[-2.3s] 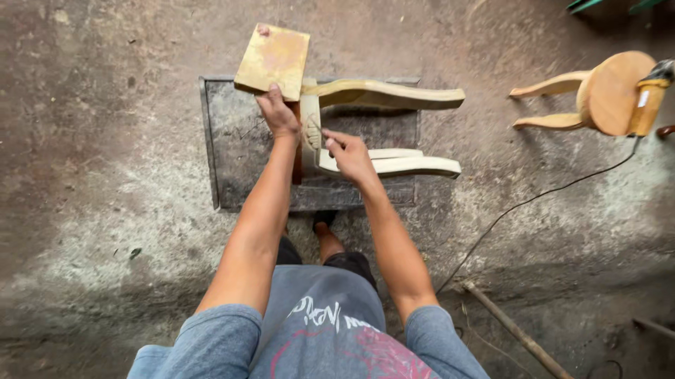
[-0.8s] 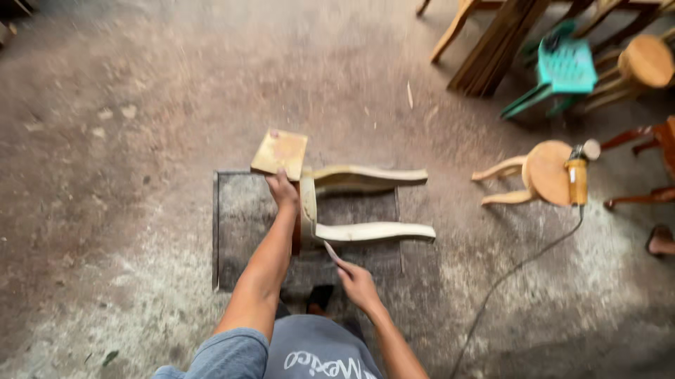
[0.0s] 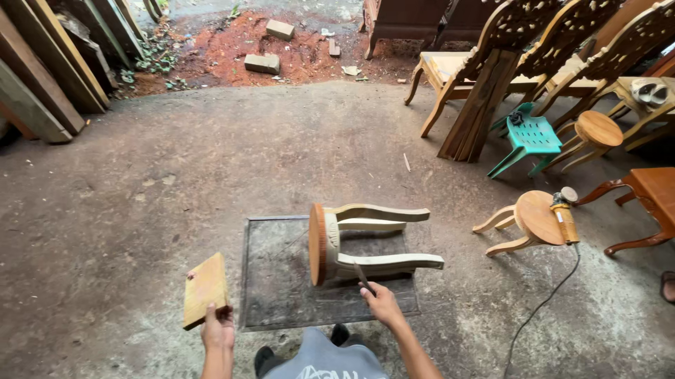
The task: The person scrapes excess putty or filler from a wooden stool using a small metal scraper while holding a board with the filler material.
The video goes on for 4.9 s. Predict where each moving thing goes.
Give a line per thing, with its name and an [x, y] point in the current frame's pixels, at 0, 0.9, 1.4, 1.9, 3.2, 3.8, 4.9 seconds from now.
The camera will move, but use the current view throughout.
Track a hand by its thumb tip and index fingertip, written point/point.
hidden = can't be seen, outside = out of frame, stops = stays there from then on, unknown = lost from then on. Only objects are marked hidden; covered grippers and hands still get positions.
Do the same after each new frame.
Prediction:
square wooden board with pink filler: [206, 290] [252, 232] [267, 211] [272, 211] [280, 227] [282, 230] [285, 233]
small metal scraper knife: [364, 280] [368, 283] [362, 293] [338, 290] [311, 253] [311, 268] [312, 285]
left hand: [208, 298]/[210, 293] [262, 255]/[262, 250] [277, 235]/[274, 233] [282, 236]/[281, 233] [283, 249]/[281, 247] stops
right hand: [363, 290]/[362, 285] [365, 291]/[367, 283] [362, 307]/[364, 291] [344, 300]/[344, 290] [318, 258]/[315, 252] [315, 277]/[313, 268] [317, 295]/[312, 291]

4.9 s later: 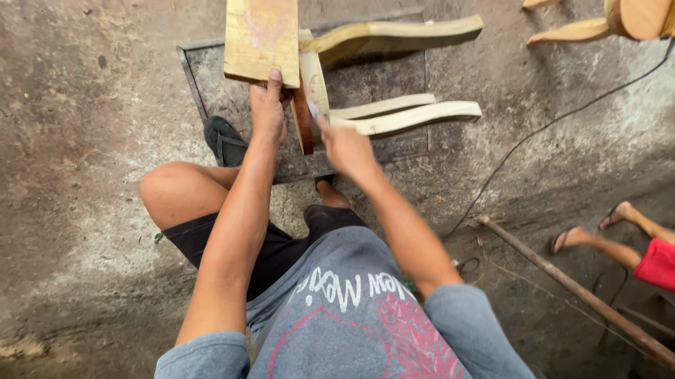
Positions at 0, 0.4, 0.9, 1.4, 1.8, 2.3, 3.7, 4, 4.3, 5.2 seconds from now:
square wooden board with pink filler: [262, 34] [255, 34] [256, 32] [258, 35] [255, 33] [257, 35] [253, 32] [234, 11] [253, 21] [323, 98]
small metal scraper knife: [317, 116] [321, 72] [351, 116] [321, 69] [317, 54] [320, 45] [331, 106] [378, 147] [397, 149] [362, 125]
left hand: [274, 69]/[271, 62] [270, 71]/[270, 63] [272, 75]/[270, 66] [271, 73]/[271, 68] [270, 71]/[269, 66] [268, 73]/[267, 68] [268, 64]/[263, 54] [246, 55]/[244, 40] [251, 74]/[251, 55] [304, 146]/[299, 113]
right hand: [326, 130]/[319, 122] [332, 85]/[327, 69] [349, 123]/[342, 111] [335, 72]/[331, 66] [329, 58]/[327, 52] [329, 47]/[325, 44] [344, 116]/[342, 112] [380, 152]/[383, 150] [400, 158]/[404, 155] [368, 150]/[371, 135]

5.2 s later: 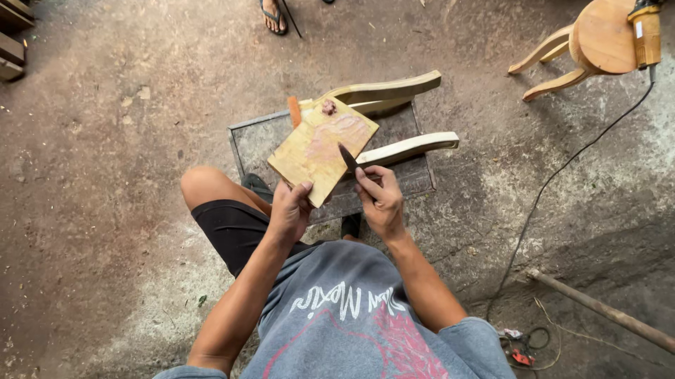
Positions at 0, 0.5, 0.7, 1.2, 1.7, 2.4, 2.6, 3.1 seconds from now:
square wooden board with pink filler: [323, 149] [305, 148] [301, 143] [314, 137] [295, 122] [332, 131] [330, 137] [317, 134]
small metal scraper knife: [351, 162] [347, 181] [346, 177] [354, 182] [385, 173] [395, 183] [386, 175] [365, 201]
left hand: [309, 184]/[307, 164] [300, 183]/[295, 163] [305, 182]/[298, 164] [312, 175]/[304, 157] [299, 162]/[293, 143] [321, 174]/[310, 149] [319, 180]/[308, 153] [302, 171]/[295, 151]
right hand: [360, 183]/[359, 169] [356, 203]/[352, 187] [353, 201]/[352, 183] [357, 204]/[359, 192] [389, 197]/[386, 187] [403, 196]/[410, 189] [392, 187]/[399, 180] [382, 204]/[385, 196]

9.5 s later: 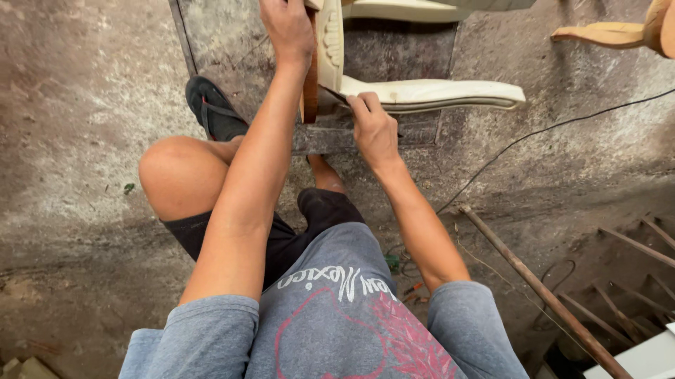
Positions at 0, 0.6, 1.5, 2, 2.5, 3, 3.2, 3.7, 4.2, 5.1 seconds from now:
small metal scraper knife: [339, 97] [410, 125] [413, 97] [419, 101] [414, 90] [416, 127] [410, 122] [424, 132] [439, 69] outside
wooden stool with pale carved legs and brown seat: [385, 51] [385, 51] [400, 45] [403, 48] [399, 41] [392, 63] [388, 51] [383, 62] stops
right hand: [356, 102]/[351, 91] [390, 116]/[398, 113] [401, 79]/[405, 89] [412, 84]/[411, 83] [404, 72]/[399, 76] [404, 112]/[425, 108] [408, 110]/[423, 105] [415, 121]/[423, 110] [427, 91]/[445, 61] [510, 11]/outside

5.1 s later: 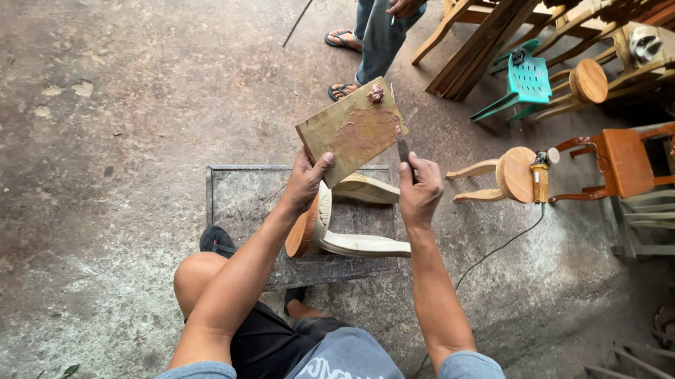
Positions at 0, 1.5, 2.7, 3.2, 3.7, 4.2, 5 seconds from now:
square wooden board with pink filler: [351, 131] [354, 137] [355, 142] [349, 143] [344, 144] [336, 144] [343, 144]
small metal scraper knife: [405, 154] [378, 149] [382, 143] [391, 164] [362, 188] [361, 184] [398, 197]
left hand: [330, 153]/[326, 136] [336, 165]/[329, 148] [336, 166]/[330, 150] [329, 163]/[326, 152] [324, 161]/[322, 153] [315, 161]/[314, 150] [319, 165]/[315, 153]
right hand: [401, 165]/[406, 158] [372, 164]/[377, 153] [375, 159]/[376, 151] [378, 181]/[382, 175] [372, 190]/[372, 183] [361, 208]/[361, 196] [403, 209]/[405, 210]

